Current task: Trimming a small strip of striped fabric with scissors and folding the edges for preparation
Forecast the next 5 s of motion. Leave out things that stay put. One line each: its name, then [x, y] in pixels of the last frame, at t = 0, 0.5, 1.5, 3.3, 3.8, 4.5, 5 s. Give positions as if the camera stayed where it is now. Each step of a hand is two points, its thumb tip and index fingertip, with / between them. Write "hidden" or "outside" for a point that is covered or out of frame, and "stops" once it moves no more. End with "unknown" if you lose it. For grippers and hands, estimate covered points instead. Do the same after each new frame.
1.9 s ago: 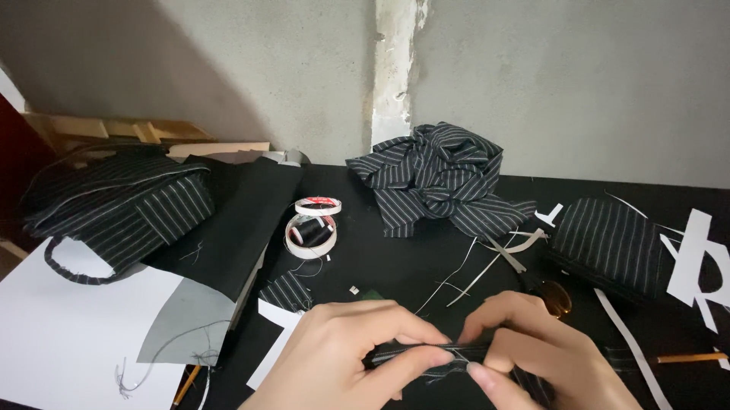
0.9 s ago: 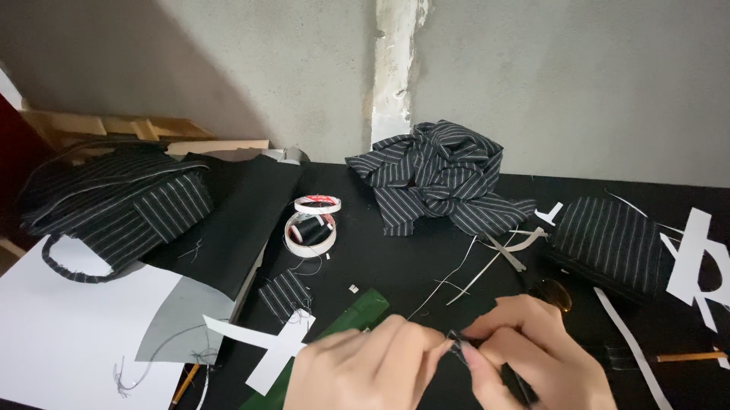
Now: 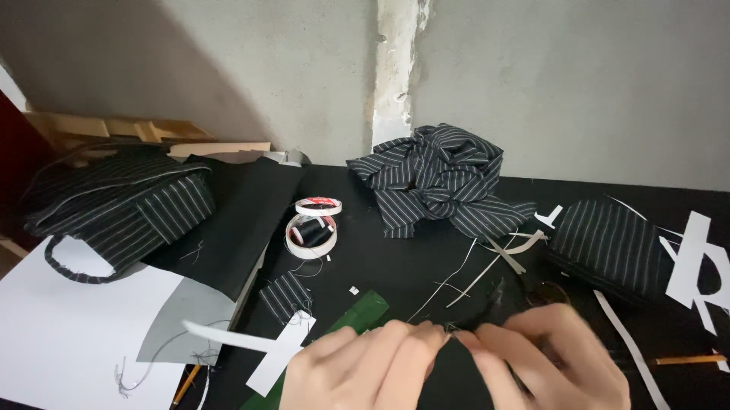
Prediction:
black pinstriped fabric strip with white insert: [449, 334] [459, 339] [458, 339] [431, 340] [424, 361] [447, 372] [484, 376]
left hand: [421, 349]/[438, 331] [428, 337]/[442, 335] [439, 346]/[445, 338] [415, 328]/[412, 330] [400, 343]/[395, 341] [440, 361]/[433, 349] [445, 408]/[452, 331]
right hand: [488, 332]/[464, 348] [429, 335]/[443, 337] [466, 347]/[484, 390] [710, 219]/[685, 224] unknown

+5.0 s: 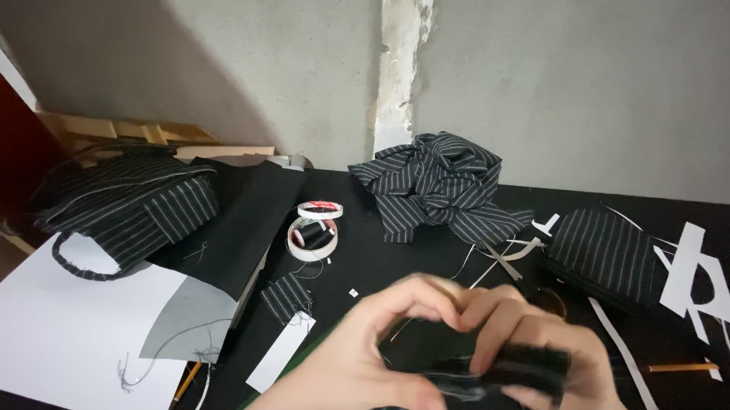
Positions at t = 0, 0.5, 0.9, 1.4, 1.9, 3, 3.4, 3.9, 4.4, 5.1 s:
black pinstriped fabric strip with white insert: [479, 374] [478, 341] [478, 341] [493, 356] [460, 339] [435, 298] [438, 304] [445, 319] [443, 316] [455, 341]
left hand: [441, 401]/[449, 330] [469, 353]/[475, 319] [480, 359]/[470, 335] [425, 350]/[428, 342] [460, 353]/[455, 334] [434, 303]/[435, 289] [435, 306]/[434, 298] [446, 323]/[443, 308] [441, 322]/[431, 320] [464, 348]/[452, 343]
right hand: [514, 382]/[491, 369] [494, 325]/[498, 334] [488, 317]/[481, 330] [508, 304]/[502, 316] [471, 322]/[462, 327] [520, 321]/[493, 325] [491, 333]/[488, 346] [485, 352]/[476, 338] [580, 367]/[560, 331] [493, 352]/[480, 351]

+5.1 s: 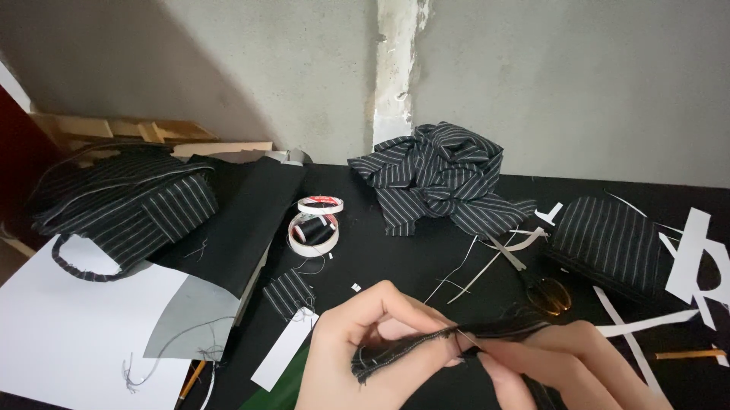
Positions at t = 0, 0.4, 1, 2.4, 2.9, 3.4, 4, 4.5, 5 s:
black pinstriped fabric strip with white insert: [454, 335] [456, 337] [465, 359] [475, 368] [423, 393] [420, 382] [419, 345] [399, 305] [430, 351]
sewing needle with thread: [469, 341] [468, 343] [473, 349] [524, 317] hidden hidden hidden hidden [503, 334]
left hand: [462, 342]/[450, 337] [462, 346]/[452, 341] [463, 358]/[470, 377] outside/[466, 376] [471, 409]/[445, 396] [463, 407]/[448, 352] [422, 299]/[455, 297] [348, 298]/[331, 300] [436, 356]/[429, 335]
right hand: [493, 345]/[481, 343] [477, 352]/[483, 337] [478, 353]/[481, 362] [555, 285]/[532, 306] unknown

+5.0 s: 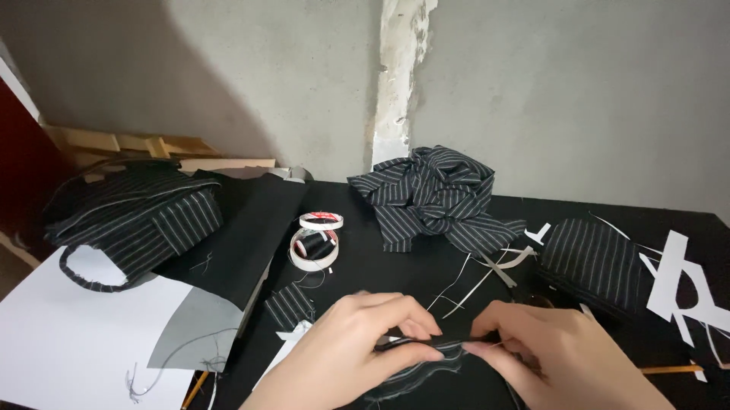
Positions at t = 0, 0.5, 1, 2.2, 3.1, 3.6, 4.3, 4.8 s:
black pinstriped fabric strip with white insert: [433, 356] [429, 377] [405, 358] [426, 374] [424, 372] [423, 365] [405, 342] [405, 342]
sewing needle with thread: [500, 343] hidden hidden hidden hidden hidden [439, 334] [437, 336]
left hand: [441, 359]/[435, 340] [429, 382]/[420, 350] [342, 343]/[348, 296] [451, 377]/[442, 365] [457, 360]/[436, 375] [447, 357]/[439, 355] [420, 333]/[416, 334] [417, 335]/[414, 334]
right hand: [471, 352]/[476, 344] [476, 380]/[494, 387] [465, 372]/[477, 377] [484, 388]/[477, 384] [479, 376]/[473, 377] [484, 377]/[469, 366] [452, 338]/[473, 362] [449, 341]/[475, 368]

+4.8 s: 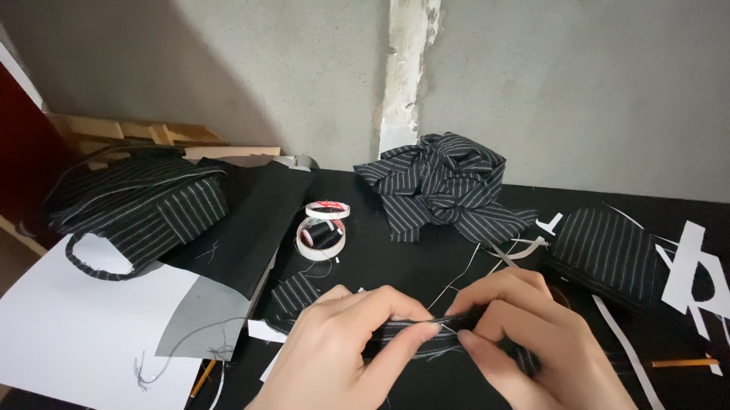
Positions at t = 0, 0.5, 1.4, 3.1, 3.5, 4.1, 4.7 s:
black pinstriped fabric strip with white insert: [416, 335] [412, 333] [411, 315] [439, 351] [441, 376] [438, 293] [424, 292]
sewing needle with thread: [449, 329] [447, 327] [438, 309] hidden hidden hidden hidden
left hand: [430, 328]/[426, 326] [434, 330]/[427, 323] [430, 315]/[420, 328] [438, 347]/[433, 341] [456, 369]/[450, 368] [435, 331]/[445, 284] [441, 296]/[433, 288]
right hand: [463, 335]/[489, 362] [457, 333]/[482, 362] [455, 345]/[442, 330] unknown

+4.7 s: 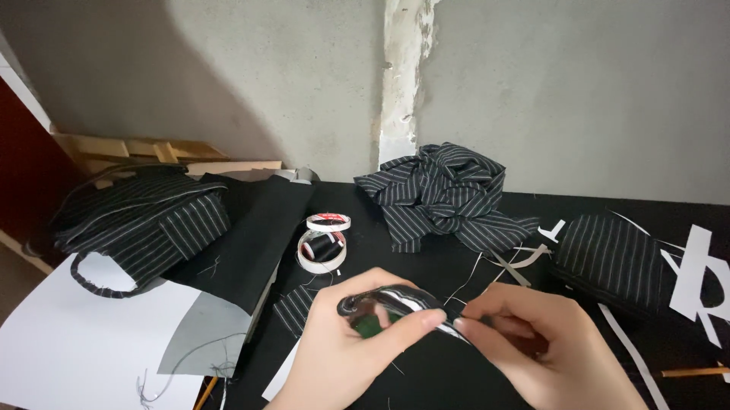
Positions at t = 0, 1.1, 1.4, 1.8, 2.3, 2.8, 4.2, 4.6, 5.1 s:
black pinstriped fabric strip with white insert: [422, 307] [423, 343] [430, 337] [436, 326] [437, 329] [432, 338] [440, 333] [438, 335] [429, 317]
left hand: [437, 313]/[430, 304] [443, 345]/[431, 339] [455, 356]/[446, 343] [449, 338]/[436, 344] [451, 358]/[446, 364] [446, 340]/[443, 328] [437, 316]/[455, 321] [409, 308]/[426, 347] [449, 330]/[438, 283]
right hand: [463, 326]/[454, 333] [469, 363]/[470, 358] [474, 354]/[480, 371] [461, 360]/[493, 386] [466, 366]/[495, 394] [465, 374]/[489, 394] [465, 354]/[478, 370] [465, 354]/[480, 367] [464, 345]/[485, 362]

